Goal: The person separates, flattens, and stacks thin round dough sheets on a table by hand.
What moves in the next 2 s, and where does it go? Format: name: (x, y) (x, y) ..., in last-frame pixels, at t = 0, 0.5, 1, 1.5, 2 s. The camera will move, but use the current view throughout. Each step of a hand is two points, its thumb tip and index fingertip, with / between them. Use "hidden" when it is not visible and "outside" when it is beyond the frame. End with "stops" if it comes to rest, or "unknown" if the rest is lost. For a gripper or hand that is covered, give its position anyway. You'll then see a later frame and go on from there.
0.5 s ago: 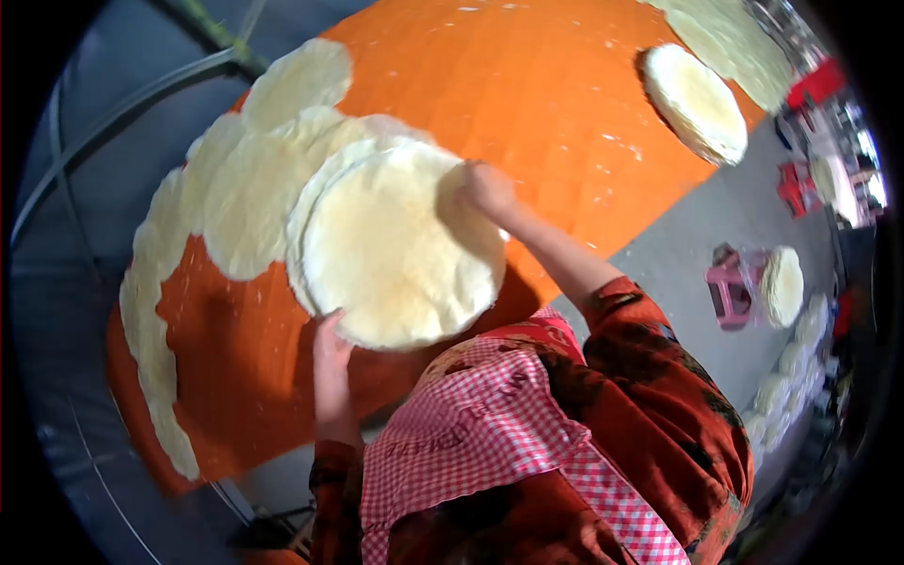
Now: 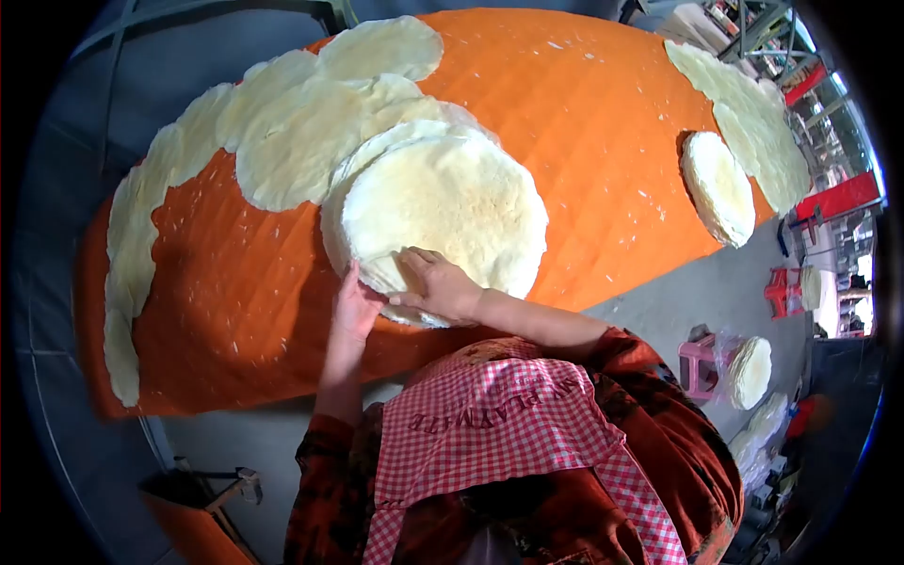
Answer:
left hand: (353, 262)/(372, 251) (368, 270)/(367, 249) (388, 249)/(383, 238) (380, 276)/(380, 264) (373, 269)/(373, 262)
right hand: (405, 292)/(408, 253) (400, 301)/(401, 258) (524, 302)/(502, 312) (535, 226)/(522, 234) (516, 221)/(520, 213)

